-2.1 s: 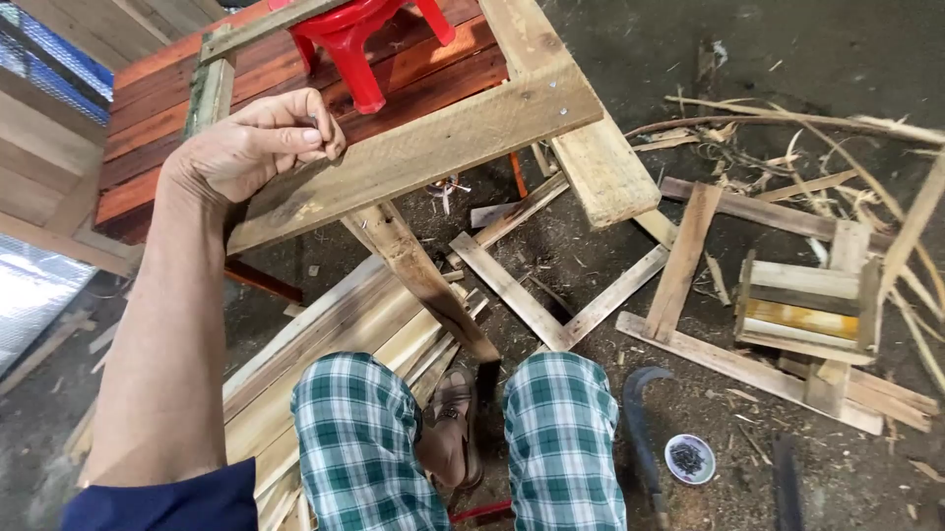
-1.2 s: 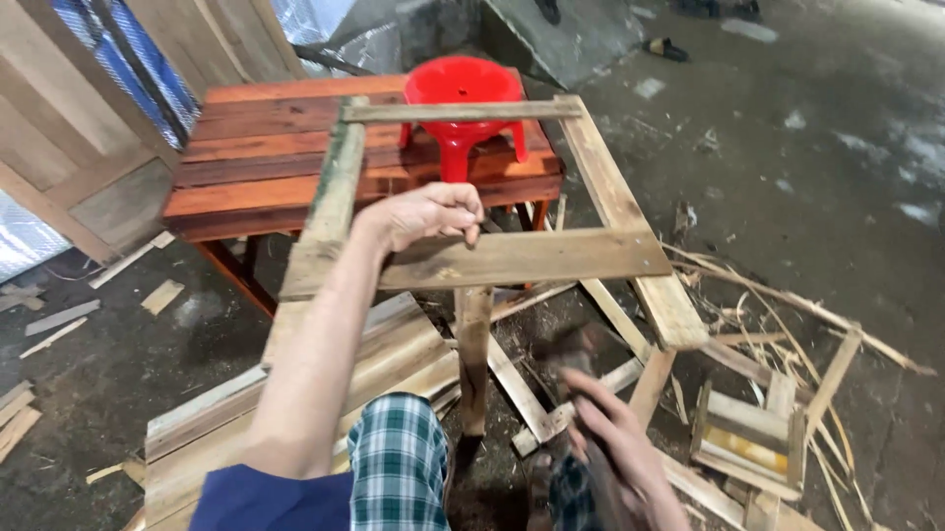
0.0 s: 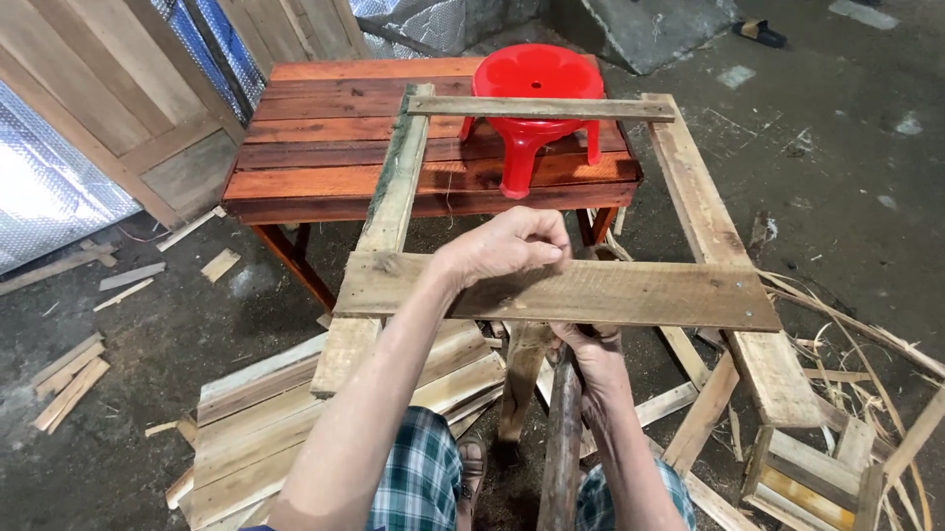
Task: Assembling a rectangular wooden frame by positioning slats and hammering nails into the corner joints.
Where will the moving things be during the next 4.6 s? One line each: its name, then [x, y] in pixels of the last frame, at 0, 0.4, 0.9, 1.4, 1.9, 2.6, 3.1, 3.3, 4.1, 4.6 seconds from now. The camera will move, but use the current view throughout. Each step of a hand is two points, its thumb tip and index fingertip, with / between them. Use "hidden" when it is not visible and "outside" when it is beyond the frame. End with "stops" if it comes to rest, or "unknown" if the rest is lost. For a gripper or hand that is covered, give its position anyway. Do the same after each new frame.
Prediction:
small metal nail: [564, 258] [549, 266] [555, 274] stops
left hand: [562, 259]/[570, 259] [549, 276]/[554, 265] [561, 283]/[564, 274] [553, 281]/[558, 275] stops
right hand: [549, 318]/[559, 319] [549, 317]/[559, 317] [548, 319]/[561, 318] [552, 311]/[562, 319] [549, 312]/[562, 326] [540, 318]/[560, 313] [547, 315]/[570, 302] [538, 309]/[561, 299] [532, 311]/[541, 314] [532, 312]/[560, 296]

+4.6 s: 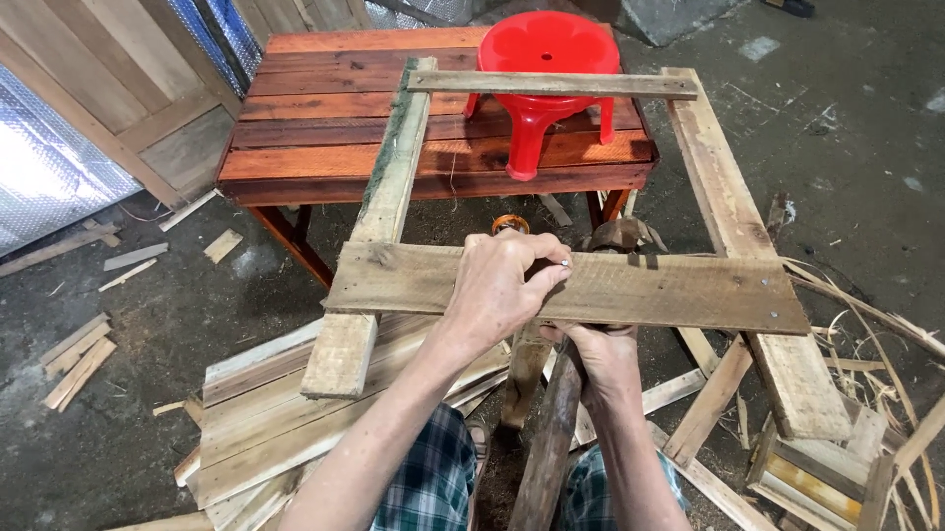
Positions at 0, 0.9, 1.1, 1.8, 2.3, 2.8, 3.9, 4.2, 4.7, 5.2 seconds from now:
claw hammer: [564, 383] [570, 384] [567, 382] [566, 380] [571, 382] [571, 383] [648, 403] [702, 410] [807, 492] [798, 298]
right hand: [539, 303]/[568, 285] [549, 302]/[572, 290] [549, 310]/[577, 287] [539, 301]/[557, 303] [546, 295]/[561, 298] [542, 296]/[561, 301] [611, 365]/[622, 353] [680, 343]/[681, 338] [780, 370]/[777, 378] [786, 316]/[756, 281]

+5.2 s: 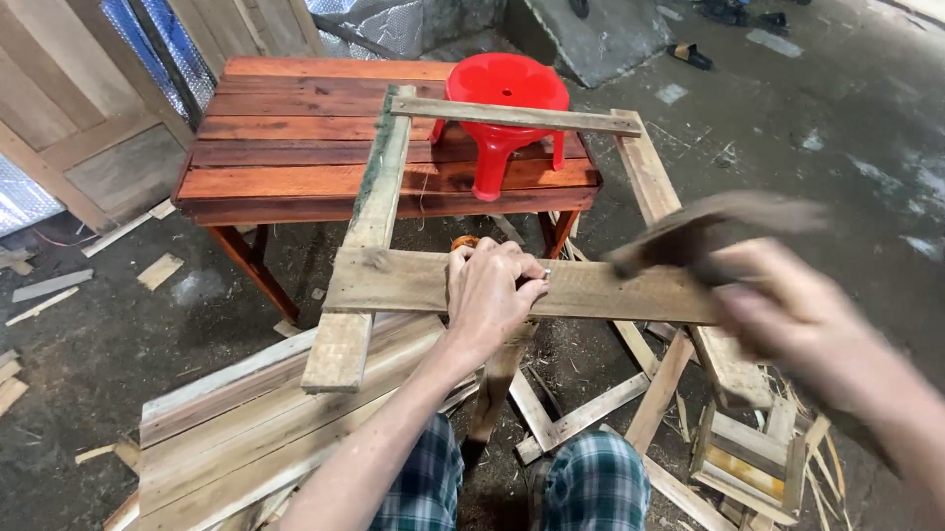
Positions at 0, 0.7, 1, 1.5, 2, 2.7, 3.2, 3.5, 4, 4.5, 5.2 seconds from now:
claw hammer: [731, 288] [666, 277] [664, 283] [727, 280] [690, 281] [694, 279] [689, 301] [676, 308] [675, 306] [672, 309] [679, 297]
small metal nail: [545, 274] [541, 273] [546, 277] [547, 281] [549, 279] [543, 286] [546, 298] stops
thick wooden post: [496, 376] [496, 376] [496, 376] [496, 376] [496, 376] [496, 376] [496, 376] [496, 376] [499, 383] [503, 387] [497, 395]
left hand: [548, 289]/[544, 282] [535, 282]/[546, 275] [539, 284]/[545, 279] [547, 288]/[547, 278] [546, 284]/[546, 280] [544, 296]/[547, 279] [530, 334]/[541, 262] [536, 328]/[536, 278] [539, 323]/[534, 303] [544, 328]/[533, 306] [552, 362]/[542, 329]
right hand: [724, 302]/[698, 277] [640, 271]/[628, 269] [634, 280]/[621, 270] [687, 247]/[685, 256] [657, 266]/[641, 268] [663, 272]/[663, 273] [654, 283]/[666, 310] [649, 297]/[638, 291] [647, 295]/[639, 289] [642, 292]/[651, 312] [641, 281]/[606, 273]

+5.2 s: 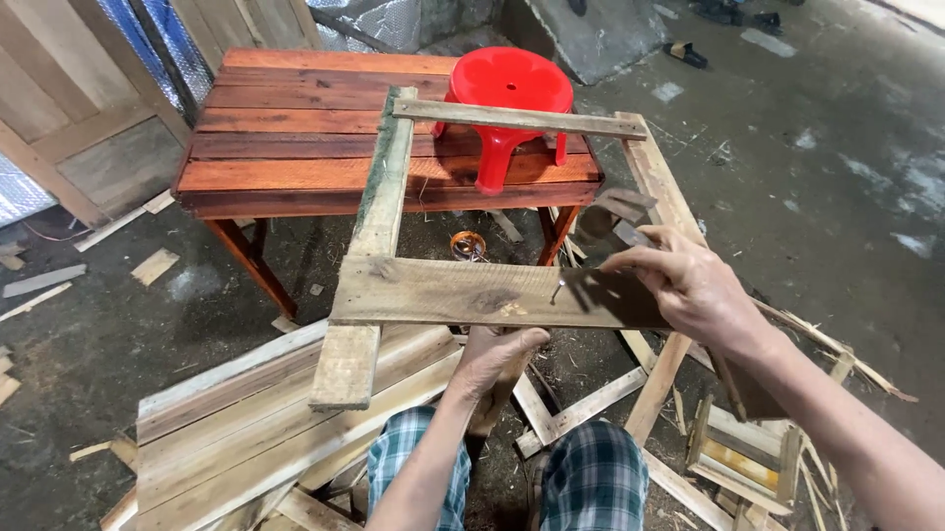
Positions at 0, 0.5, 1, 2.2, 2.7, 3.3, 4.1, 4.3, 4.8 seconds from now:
claw hammer: [679, 288] [687, 310] [676, 302] [672, 296] [672, 298] [664, 265] [679, 272] [697, 247] [658, 285]
thick wooden post: [498, 386] [500, 380] [505, 374] [506, 371] [505, 374] [503, 370] [508, 371] [504, 370] [501, 366]
left hand: [553, 352]/[543, 321] [551, 332]/[539, 299] [556, 336]/[532, 292] [559, 322]/[537, 288] [561, 321]/[536, 284] [526, 299]/[513, 341] [517, 299]/[539, 320] [514, 298]/[549, 306] [516, 295]/[520, 322]
right hand: [642, 271]/[607, 264] [578, 354]/[571, 269] [571, 347]/[557, 268] [570, 340]/[555, 261] [568, 340]/[551, 263] [605, 280]/[596, 237] [636, 268]/[595, 195] [694, 273]/[674, 171] [631, 283]/[614, 231]

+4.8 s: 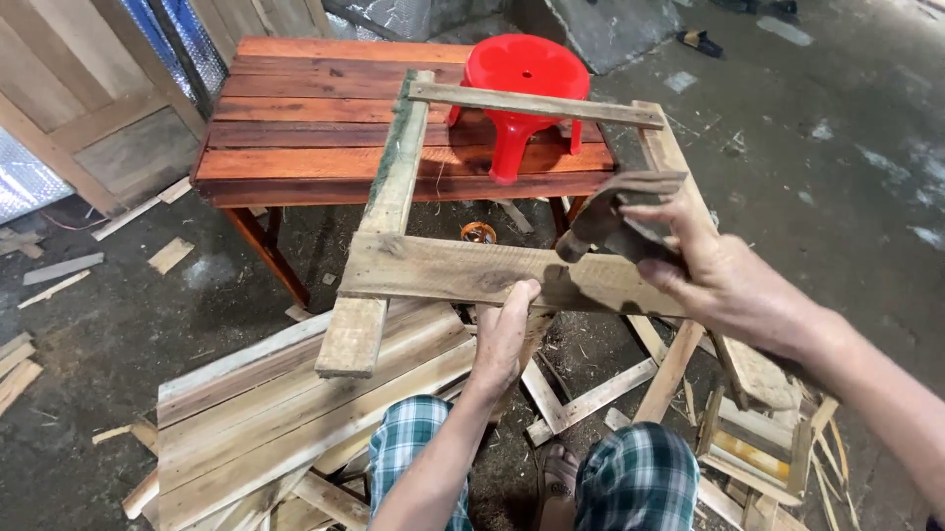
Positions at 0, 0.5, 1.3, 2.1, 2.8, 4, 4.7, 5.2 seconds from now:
claw hammer: [679, 273] [745, 236] [746, 261] [734, 295] [708, 319] [710, 301] [708, 314] [707, 316]
rectangular wooden slat frame: [543, 277] [543, 279] [541, 278] [549, 282] [546, 278] [553, 256] [556, 278] [555, 277]
left hand: [534, 283]/[538, 310] [533, 284]/[530, 317] [531, 283]/[535, 301] [509, 294]/[532, 277] [551, 306]/[547, 280] [566, 320]/[571, 297] [567, 308]/[555, 282] [567, 307]/[558, 283]
right hand: [652, 271]/[635, 219] [725, 240]/[742, 167] [716, 253]/[726, 186] [704, 268]/[714, 212] [639, 340]/[619, 262] [649, 275]/[634, 202] [649, 291]/[629, 228] [652, 292]/[633, 223]

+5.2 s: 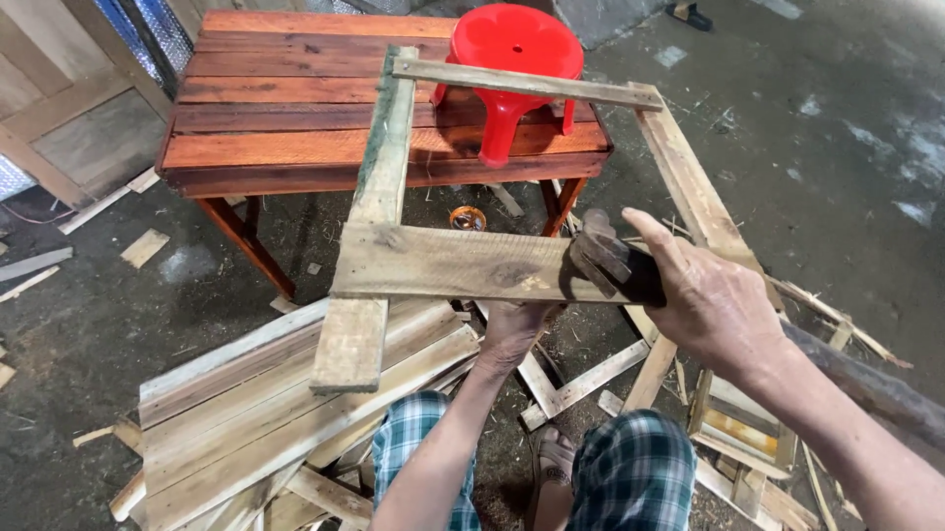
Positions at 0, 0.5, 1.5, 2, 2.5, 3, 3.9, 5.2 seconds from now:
claw hammer: [709, 307] [705, 306] [706, 308] [698, 302] [704, 308] [739, 265] [692, 267] [678, 271]
rectangular wooden slat frame: [549, 267] [548, 269] [552, 272] [545, 267] [550, 272] [534, 268] [533, 268] [526, 269]
thick wooden post: [517, 354] hidden hidden hidden [490, 333] hidden hidden hidden
left hand: [561, 297]/[552, 273] [561, 301]/[546, 278] [555, 300]/[538, 270] [555, 294]/[541, 269] [564, 328]/[552, 332] [525, 288]/[518, 328] [519, 286]/[511, 329] [512, 290]/[502, 334]
right hand: [651, 282]/[632, 211] [641, 286]/[626, 213] [635, 284]/[628, 214] [633, 288]/[623, 219] [636, 287]/[625, 221] [697, 258]/[695, 186] [649, 252]/[627, 197] [628, 259]/[608, 209]

